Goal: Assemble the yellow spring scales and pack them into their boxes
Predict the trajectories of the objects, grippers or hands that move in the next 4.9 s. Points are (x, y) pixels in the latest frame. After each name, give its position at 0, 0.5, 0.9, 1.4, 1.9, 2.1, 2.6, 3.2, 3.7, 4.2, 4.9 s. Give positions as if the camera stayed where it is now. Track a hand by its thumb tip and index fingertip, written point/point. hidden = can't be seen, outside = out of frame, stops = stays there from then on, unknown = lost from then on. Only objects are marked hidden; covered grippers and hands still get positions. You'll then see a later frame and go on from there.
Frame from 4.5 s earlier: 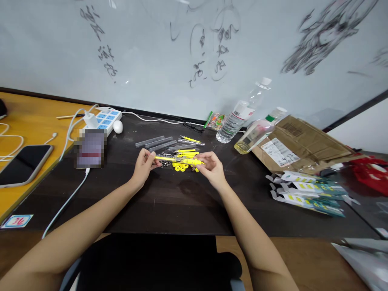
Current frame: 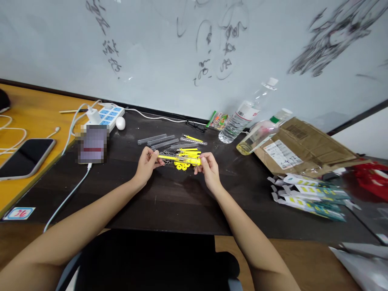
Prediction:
yellow spring scale with clear tube: (179, 159) (179, 159) (180, 159) (181, 159) (179, 159) (178, 159) (178, 158) (178, 159) (180, 158) (178, 163) (165, 173)
left hand: (159, 151)/(154, 156) (158, 150)/(153, 156) (159, 151)/(154, 157) (158, 151)/(154, 156) (158, 150)/(153, 156) (157, 150)/(153, 156) (157, 149)/(153, 155) (158, 151)/(154, 157) (159, 152)/(154, 158) (171, 170)/(171, 166) (177, 176)/(181, 166)
right hand: (202, 158)/(201, 159) (201, 160)/(200, 160) (203, 157)/(202, 160) (200, 163)/(201, 159) (198, 164)/(199, 161) (199, 163)/(199, 161) (200, 160)/(199, 158) (200, 159)/(198, 160) (201, 161)/(201, 157) (200, 161)/(198, 158) (185, 171)/(182, 165)

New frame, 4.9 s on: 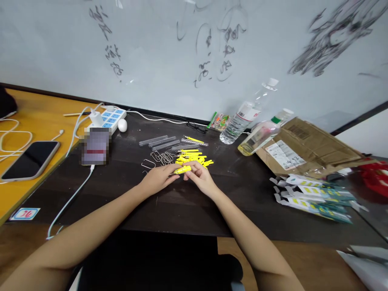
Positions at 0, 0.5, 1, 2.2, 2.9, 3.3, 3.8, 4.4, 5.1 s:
yellow spring scale with clear tube: (167, 174) (163, 175) (164, 176) (163, 176) (165, 176) (163, 175) (164, 177) (164, 175) (161, 151)
left hand: (178, 176)/(182, 167) (180, 178)/(184, 166) (180, 179)/(183, 170) (180, 178)/(182, 170) (181, 179)/(184, 172) (179, 178)/(181, 170) (181, 179)/(183, 173) (180, 178)/(182, 169) (163, 153)/(161, 149)
right hand: (186, 172)/(183, 166) (183, 175)/(185, 169) (184, 176)/(184, 176) (185, 177)/(184, 172) (189, 164)/(192, 182) (188, 174)/(185, 172) (182, 172)/(187, 180) (184, 177)/(182, 171) (191, 166)/(187, 165)

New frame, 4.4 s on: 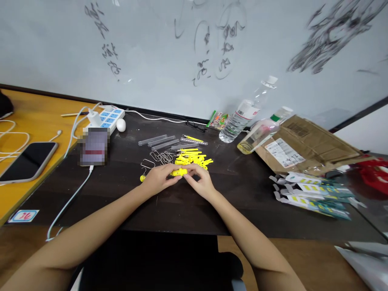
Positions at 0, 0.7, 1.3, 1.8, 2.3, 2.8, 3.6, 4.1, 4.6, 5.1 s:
yellow spring scale with clear tube: (164, 175) (161, 151) (159, 150) (163, 157) (162, 155) (164, 172) (162, 183) stops
metal wire ring: (148, 164) hidden hidden hidden hidden (181, 169) (182, 174) (182, 176) (180, 176) hidden
left hand: (180, 177)/(182, 169) (163, 153)/(161, 149) (161, 158)/(157, 152) (163, 165)/(159, 156) (163, 163)/(160, 153) (171, 162)/(169, 159) (176, 172)/(177, 169) (178, 175)/(179, 174) (179, 175)/(178, 176) (177, 169)/(174, 171)
right hand: (184, 177)/(182, 171) (191, 165)/(187, 165) (156, 164)/(157, 163) unknown

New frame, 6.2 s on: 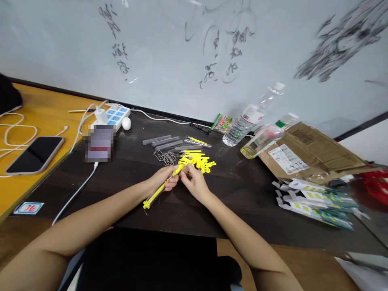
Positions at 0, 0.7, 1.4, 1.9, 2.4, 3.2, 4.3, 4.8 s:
yellow spring scale with clear tube: (164, 185) (165, 186) (166, 183) (169, 182) (170, 186) (171, 181) (194, 165) (203, 161)
left hand: (179, 166)/(178, 175) (179, 166)/(178, 175) (180, 167)/(178, 168) (183, 174)/(181, 170) (186, 182)/(184, 178) (181, 171)/(183, 172) (186, 172)/(188, 173) (187, 174)/(188, 178)
right hand: (182, 174)/(184, 177) (182, 174)/(185, 178) (187, 166)/(188, 172) (186, 168)/(190, 168) (187, 171)/(190, 170) (186, 172)/(186, 168) (206, 154)/(202, 151) (217, 151)/(212, 147)

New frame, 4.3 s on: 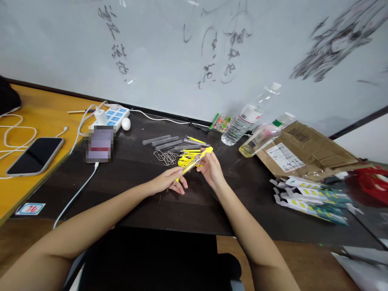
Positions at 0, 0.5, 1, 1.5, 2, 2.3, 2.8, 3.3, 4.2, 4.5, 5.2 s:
yellow spring scale with clear tube: (193, 164) (202, 160) (193, 162) (201, 160) (205, 158) (210, 163) (207, 163) (202, 164) (190, 163) (185, 163) (182, 167)
left hand: (186, 171)/(188, 172) (187, 173)/(188, 177) (188, 183)/(180, 178) (188, 183)/(188, 184) (190, 190)/(188, 193) (188, 201)/(188, 205) (188, 200)/(189, 205) (186, 200)/(186, 206) (183, 175)/(182, 166) (180, 172)/(182, 167) (180, 173)/(181, 168)
right hand: (205, 153)/(202, 150) (216, 150)/(211, 146) (200, 157)/(196, 149) (209, 152)/(203, 147) (211, 151)/(206, 146) (218, 148)/(211, 146) (214, 149)/(208, 149) (210, 150)/(204, 151) (199, 156)/(195, 157) (210, 168)/(208, 154) (307, 184)/(292, 174)

